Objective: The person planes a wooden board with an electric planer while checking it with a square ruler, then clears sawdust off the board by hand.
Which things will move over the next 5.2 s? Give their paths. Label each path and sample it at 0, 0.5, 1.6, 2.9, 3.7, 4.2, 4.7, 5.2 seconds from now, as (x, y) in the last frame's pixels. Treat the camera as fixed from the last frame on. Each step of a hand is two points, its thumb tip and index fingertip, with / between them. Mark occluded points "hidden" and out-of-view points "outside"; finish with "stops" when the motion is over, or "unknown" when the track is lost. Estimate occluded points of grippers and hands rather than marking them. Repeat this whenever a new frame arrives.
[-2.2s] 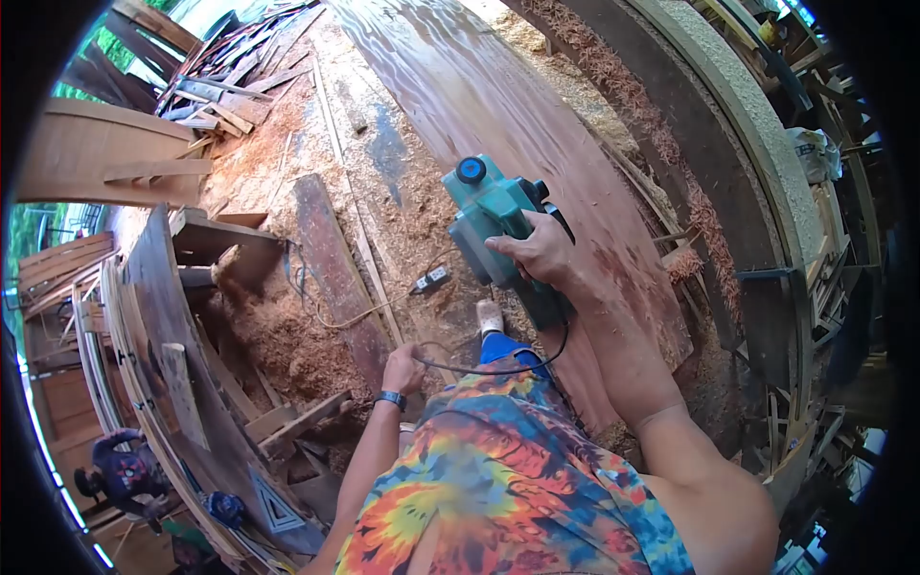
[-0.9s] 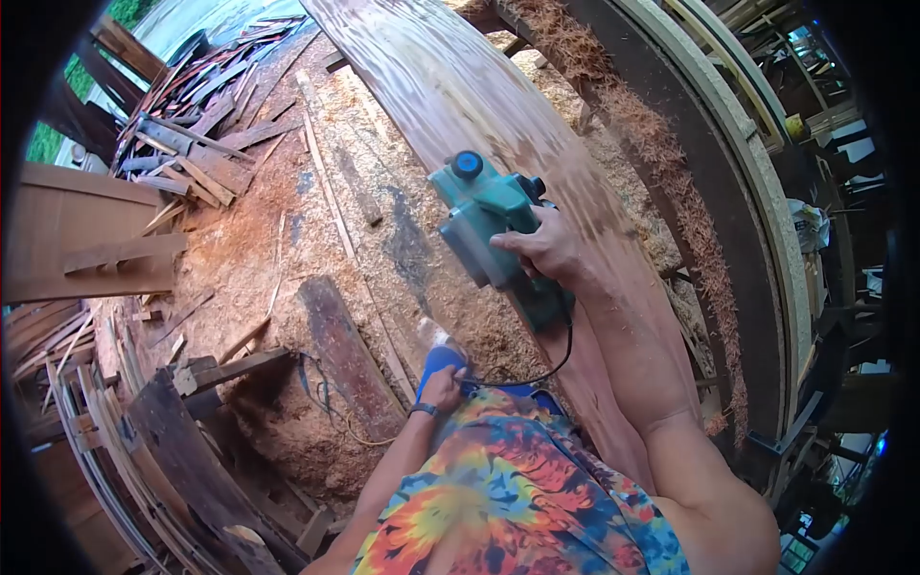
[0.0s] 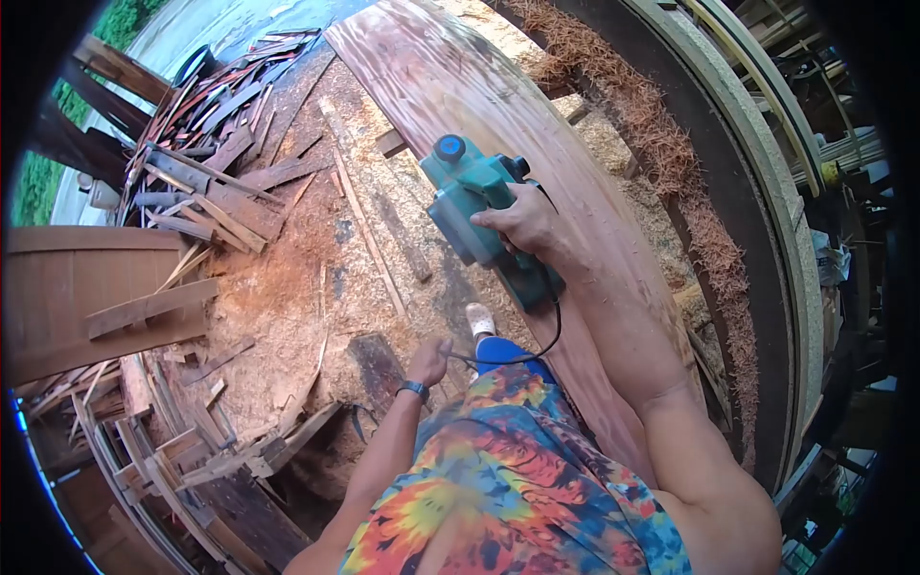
teal electric planer: (486, 213) (412, 111) (348, 28) (393, 558) outside outside outside (675, 574)
black power cord: (515, 361) (488, 284) (381, 194) (501, 506) hidden hidden outside outside
left hand: (450, 339)/(443, 350) (416, 275)/(411, 289) (326, 203)/(325, 215) (531, 492)/(541, 494) (621, 535)/(649, 532) (640, 553)/(666, 547) (647, 549)/(676, 541) (633, 564)/(646, 551)
right hand: (475, 220)/(481, 215) (389, 109)/(397, 106) (340, 38)/(351, 33) (393, 572)/(391, 570) outside outside outside outside

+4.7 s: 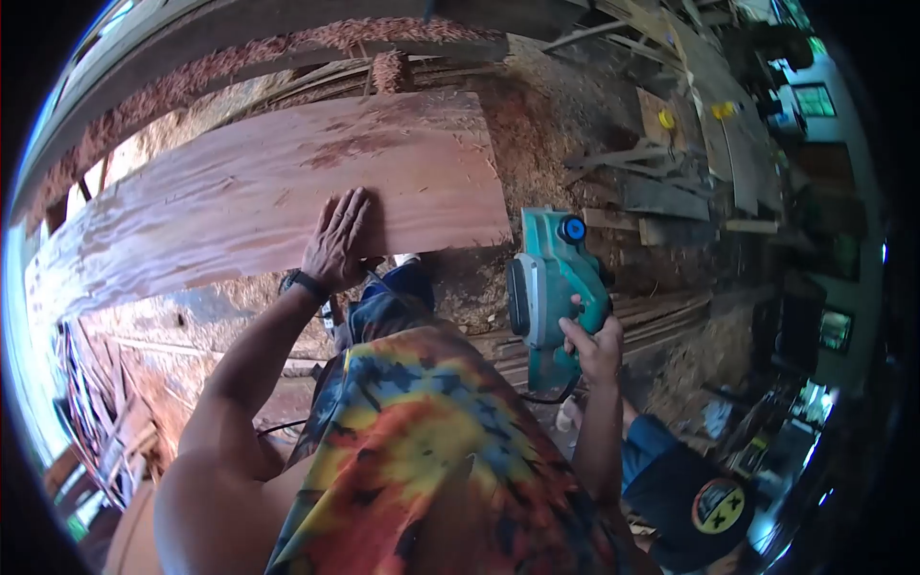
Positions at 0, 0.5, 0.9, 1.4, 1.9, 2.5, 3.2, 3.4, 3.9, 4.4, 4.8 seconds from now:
teal electric planer: (558, 292) (519, 212) (525, 202) (459, 203) (325, 216) (174, 256) (96, 278) (83, 283) (62, 294) (49, 307) (40, 312)
black power cord: (543, 400) (575, 320) (593, 263) (554, 252) (445, 283) (292, 336) (191, 332) (169, 335) (134, 338) (110, 336) (102, 330)
left hand: (376, 256)/(368, 197) (383, 296)/(358, 263) (442, 324)/(405, 310) (429, 350)/(394, 348) (348, 363)/(321, 360) (260, 411)/(242, 411) (170, 390)/(172, 391) (150, 382)/(158, 385) (122, 374)/(131, 375) (107, 379)/(117, 381) (104, 378)/(111, 379)
right hand: (563, 321)/(573, 299) (559, 245)/(560, 230) (568, 224)/(568, 209) (505, 216)/(490, 201) (361, 227)/(351, 212) (179, 257)/(181, 240) (99, 288)/(104, 275) (86, 294)/(90, 281) (63, 306)/(68, 293) (50, 311)/(50, 301) (41, 315)/(41, 307)

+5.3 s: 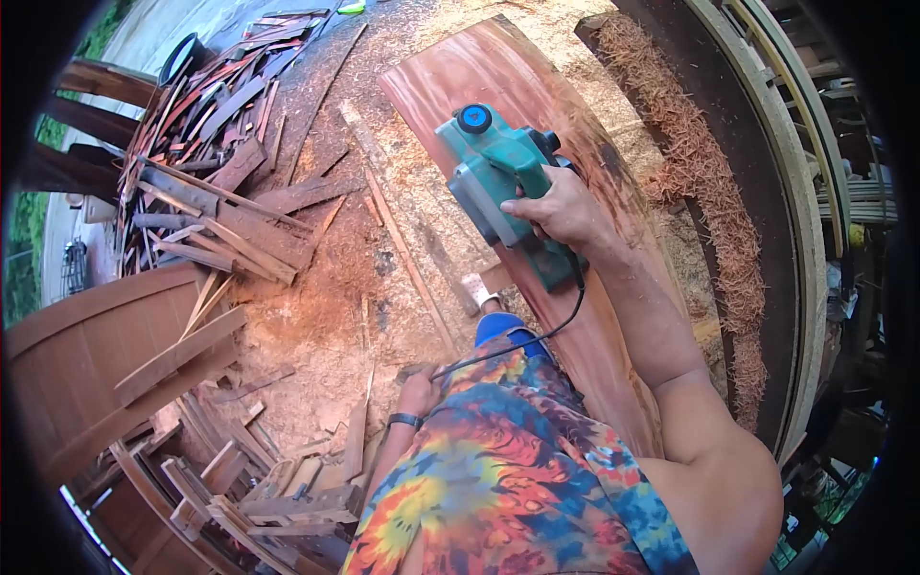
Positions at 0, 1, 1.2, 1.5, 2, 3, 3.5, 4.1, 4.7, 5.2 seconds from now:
teal electric planer: (506, 187) (500, 192) (585, 362) (601, 517) outside outside outside (680, 563) (694, 550) (697, 545)
black power cord: (525, 342) (461, 337) (499, 398) (505, 486) (559, 509) (621, 564) (651, 553) (643, 568) (662, 553) (662, 554)
left hand: (440, 376)/(438, 365) (399, 391)/(399, 397) (411, 396)/(407, 392) (472, 411)/(475, 397) (600, 476)/(632, 463) (646, 543)/(666, 538) (651, 545)/(667, 538) (639, 558)/(645, 552) (648, 551)/(652, 544) (647, 550)/(652, 544)
right hand: (506, 207)/(520, 198) (502, 193)/(509, 178) (589, 382)/(599, 364) (601, 528)/(612, 519) outside outside outside (676, 570)/(679, 568) (694, 554)/(696, 553) (696, 551)/(699, 547)

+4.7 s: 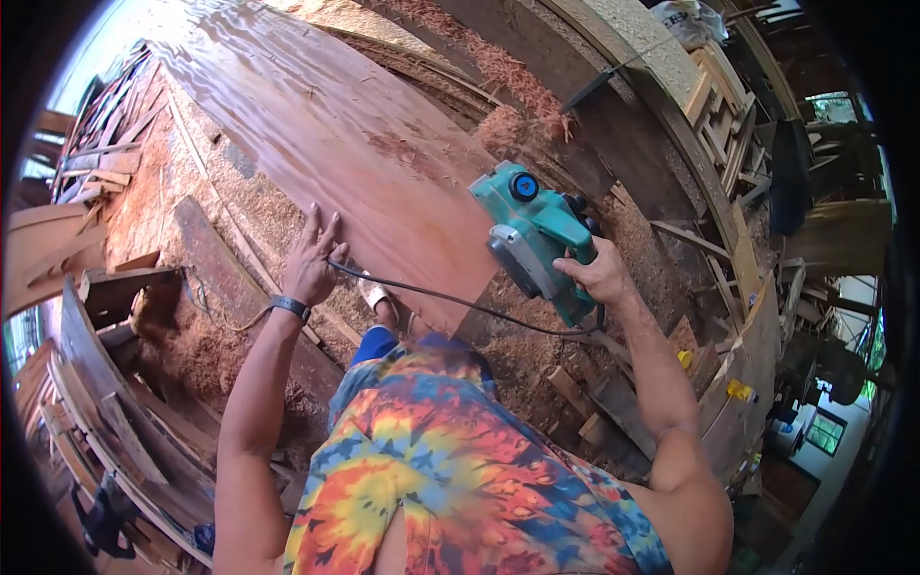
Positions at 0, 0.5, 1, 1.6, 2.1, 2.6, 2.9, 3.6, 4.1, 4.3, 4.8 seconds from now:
teal electric planer: (539, 240) (511, 200) (441, 138) (342, 65) (288, 38) (254, 18) (237, 7) outside outside outside outside
black power cord: (460, 302) (457, 303) (464, 292) (379, 225) (306, 152) (284, 122) (272, 93) (204, 47) (184, 28) (175, 23) (173, 7)
left hand: (344, 246)/(335, 215) (347, 250)/(336, 215) (347, 252)/(336, 217) (297, 197)/(279, 166) (241, 131)/(230, 111) (240, 133)/(229, 110) (232, 136)/(234, 114) (168, 65)/(163, 57) (159, 44)/(151, 38) (155, 39)/(148, 37) (153, 37)/(148, 36)
right hand: (557, 261)/(569, 262) (534, 226)/(542, 221) (460, 155)/(468, 145) (348, 65)/(359, 60) (294, 29)/(304, 24) (255, 8)/(262, 6) outside outside outside outside outside

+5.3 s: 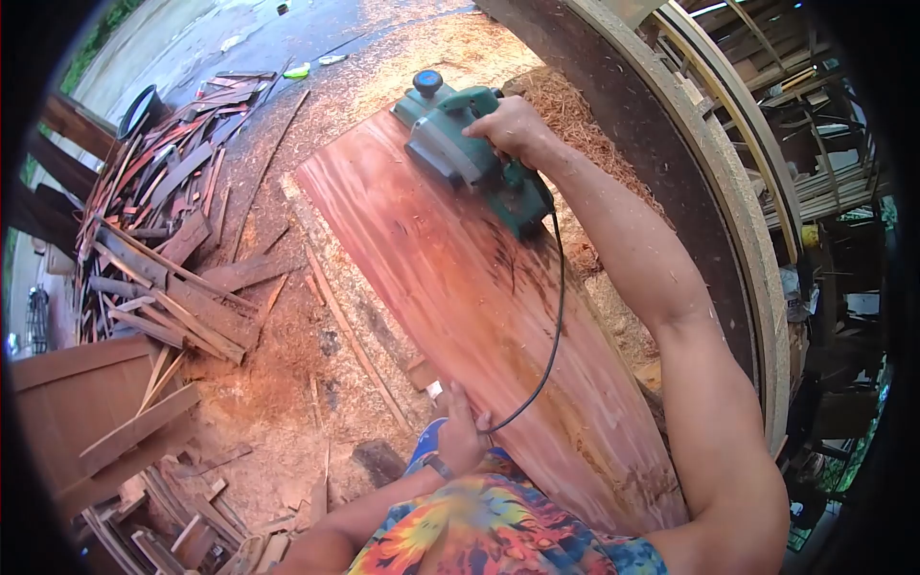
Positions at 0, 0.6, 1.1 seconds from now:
teal electric planer: (467, 148) (498, 196) (592, 569)
black power cord: (553, 352) (463, 355) (525, 527)
left hand: (490, 414)/(451, 382) (377, 444)/(368, 422) (489, 464)/(496, 436)
right hand: (465, 130)/(480, 137) (499, 184)/(508, 177) outside/(604, 568)

